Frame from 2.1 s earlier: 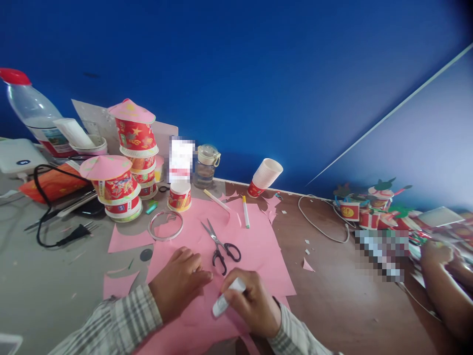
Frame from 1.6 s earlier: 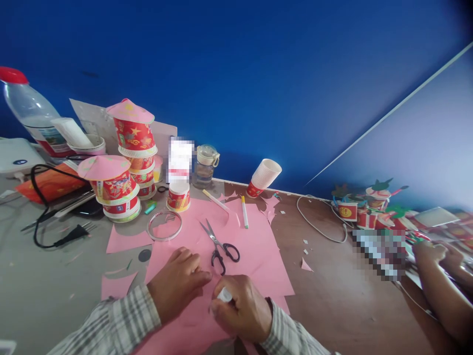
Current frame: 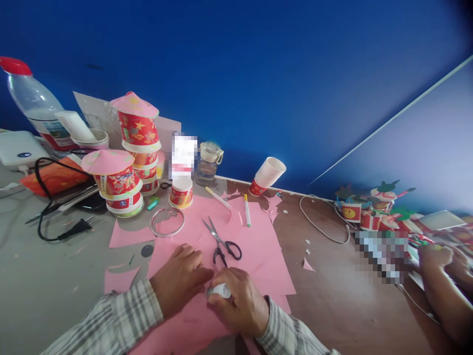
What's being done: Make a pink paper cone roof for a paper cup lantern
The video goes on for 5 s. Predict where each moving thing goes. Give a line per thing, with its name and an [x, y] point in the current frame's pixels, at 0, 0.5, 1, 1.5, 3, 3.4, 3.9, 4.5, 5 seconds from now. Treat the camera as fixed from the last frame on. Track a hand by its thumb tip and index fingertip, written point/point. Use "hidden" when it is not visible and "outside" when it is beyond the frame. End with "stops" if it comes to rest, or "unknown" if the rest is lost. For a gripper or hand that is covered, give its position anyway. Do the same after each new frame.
white glue stick: [219, 292] [227, 284] [232, 281] [231, 285] [238, 287] [233, 294] [227, 299] [227, 302] [223, 302]
right hand: [208, 297]/[207, 291] [220, 283]/[220, 284] [227, 279]/[226, 281] [225, 283]/[223, 285] [228, 285]/[228, 289] [225, 292]/[226, 296] [218, 301]/[219, 304] [219, 299]/[219, 304] [213, 306]/[214, 308]

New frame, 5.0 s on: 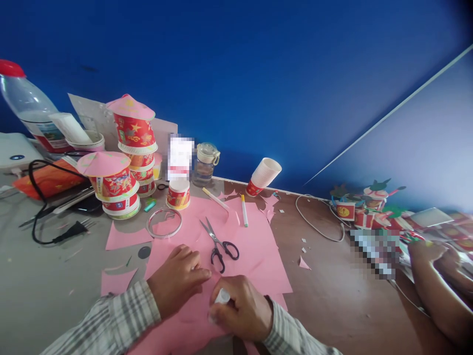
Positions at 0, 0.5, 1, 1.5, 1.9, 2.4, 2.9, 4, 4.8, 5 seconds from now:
white glue stick: [221, 299] [221, 297] [226, 283] [223, 290] [239, 254] [237, 258] [232, 266] [230, 265] [236, 204] [236, 204]
clear glue stick cap: hidden hidden hidden hidden hidden [192, 250] [202, 261] [211, 262] hidden hidden
left hand: [204, 284]/[209, 277] [204, 285]/[210, 276] [205, 287]/[208, 279] [204, 286]/[208, 278] [205, 285]/[210, 278] [197, 257]/[198, 235] [206, 267]/[206, 244] [208, 276]/[212, 252] [204, 281]/[205, 260] [200, 270]/[199, 268]
right hand: [212, 302]/[213, 305] [209, 304]/[211, 300] [215, 290]/[216, 287] [210, 299]/[212, 295] [248, 261]/[242, 247] [245, 266]/[238, 251] [239, 275]/[231, 259] [235, 273]/[229, 257] [248, 225]/[250, 209] [242, 245]/[242, 228]

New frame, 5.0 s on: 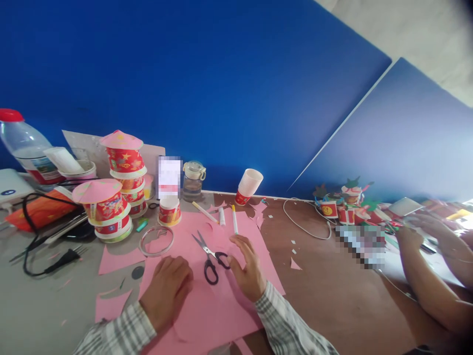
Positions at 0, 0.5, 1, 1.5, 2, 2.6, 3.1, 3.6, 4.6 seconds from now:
pink paper circle for cone roof: [195, 310] [205, 278] [203, 270] [203, 274] [200, 285] [203, 310] [201, 311] [205, 310] [207, 305]
left hand: [194, 286]/[192, 284] [193, 274]/[191, 270] unknown
right hand: [231, 254]/[230, 238] [216, 275]/[219, 284] [218, 272]/[214, 281] [210, 280]/[210, 284] [207, 289]/[204, 285] [214, 288]/[206, 287] [216, 287]/[204, 283] [214, 295]/[207, 282] [211, 295]/[206, 290]

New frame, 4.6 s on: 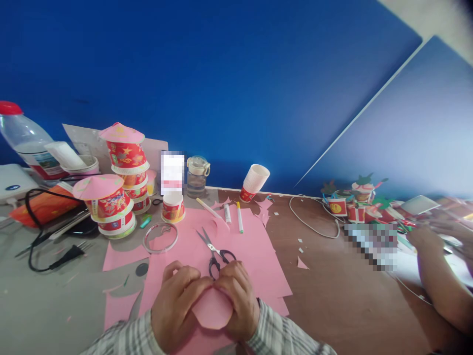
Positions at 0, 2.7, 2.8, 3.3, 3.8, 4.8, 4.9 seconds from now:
pink paper circle for cone roof: [213, 308] [204, 272] [205, 275] [207, 274] [208, 274] [217, 292] [218, 292]
left hand: [201, 294]/[213, 282] [209, 276]/[210, 278] [209, 278]/[203, 289] [210, 280]/[200, 291] [210, 278]/[202, 291] [198, 286]/[210, 282] [199, 288]/[210, 284]
right hand: [216, 295]/[211, 290] [214, 273]/[212, 284] [216, 273]/[214, 282] [220, 270]/[220, 284] [224, 272]/[219, 282] [221, 281]/[213, 271] [221, 282]/[212, 272]

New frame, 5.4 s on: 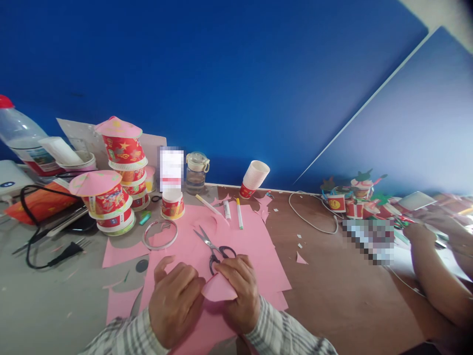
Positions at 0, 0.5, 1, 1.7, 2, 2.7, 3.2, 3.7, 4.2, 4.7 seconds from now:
pink paper circle for cone roof: [219, 288] [222, 278] [220, 272] [213, 272] [213, 269] [211, 271] [211, 269] [210, 269] [216, 283] [214, 290]
left hand: [201, 285]/[202, 294] [209, 287]/[210, 280] [207, 281]/[209, 279] [200, 275]/[202, 284] [199, 273]/[198, 287] [199, 275]/[201, 283] [199, 273]/[197, 288] [200, 273]/[202, 280] [196, 278]/[208, 261] [196, 286]/[207, 271]
right hand: [221, 282]/[213, 266] [230, 279]/[218, 269] [227, 273]/[216, 273] [219, 272]/[215, 269] [222, 273]/[215, 270] [221, 271]/[215, 277] [219, 269]/[215, 275] unknown

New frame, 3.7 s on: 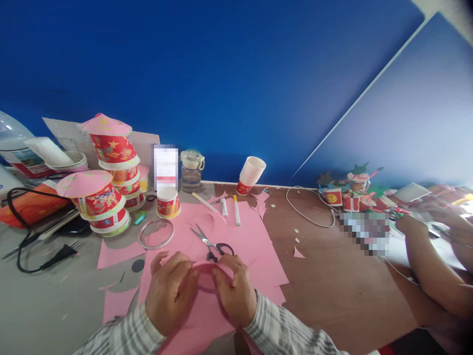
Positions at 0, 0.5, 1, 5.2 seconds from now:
pink paper circle for cone roof: [206, 267] [212, 281] [210, 288] hidden
left hand: [196, 271]/[198, 278] [191, 277]/[203, 259] [192, 284]/[203, 269] unknown

